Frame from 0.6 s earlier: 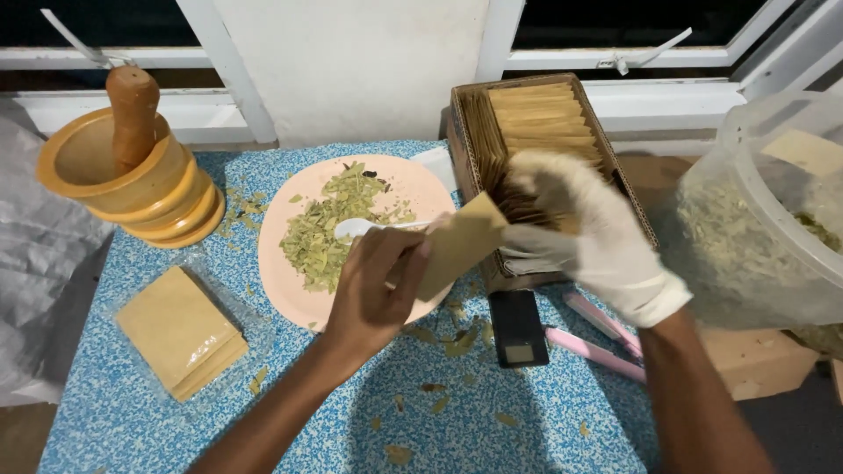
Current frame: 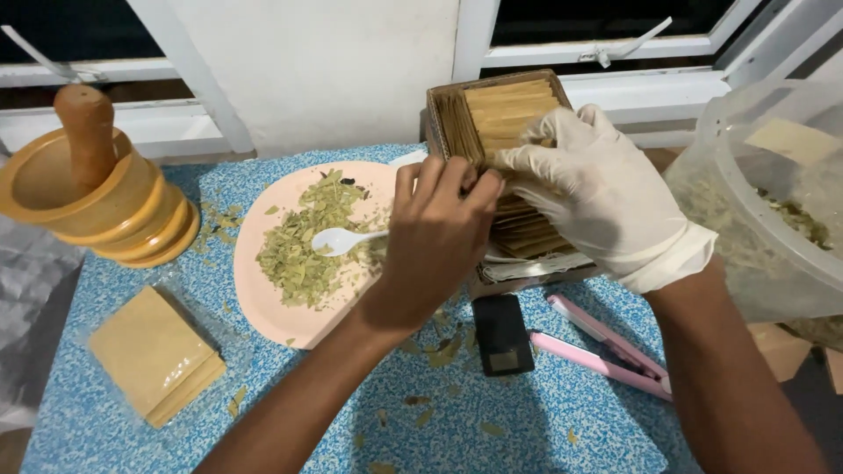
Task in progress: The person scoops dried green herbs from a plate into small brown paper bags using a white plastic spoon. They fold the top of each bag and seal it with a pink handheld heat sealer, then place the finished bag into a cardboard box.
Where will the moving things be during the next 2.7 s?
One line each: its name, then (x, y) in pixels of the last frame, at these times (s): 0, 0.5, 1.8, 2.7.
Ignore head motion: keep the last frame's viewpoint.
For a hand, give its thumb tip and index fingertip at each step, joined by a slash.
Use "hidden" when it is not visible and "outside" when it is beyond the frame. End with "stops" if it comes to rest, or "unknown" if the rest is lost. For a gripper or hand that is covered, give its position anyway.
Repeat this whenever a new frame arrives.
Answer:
small brown paper bag: (503, 176) (562, 134) (569, 102) (526, 107)
left hand: (495, 180)/(493, 181) (493, 171)/(498, 158) (537, 161)/(511, 144) (532, 164)/(515, 146)
right hand: (522, 178)/(497, 153) (589, 143)/(600, 129) (602, 106)/(605, 107) (561, 101)/(554, 94)

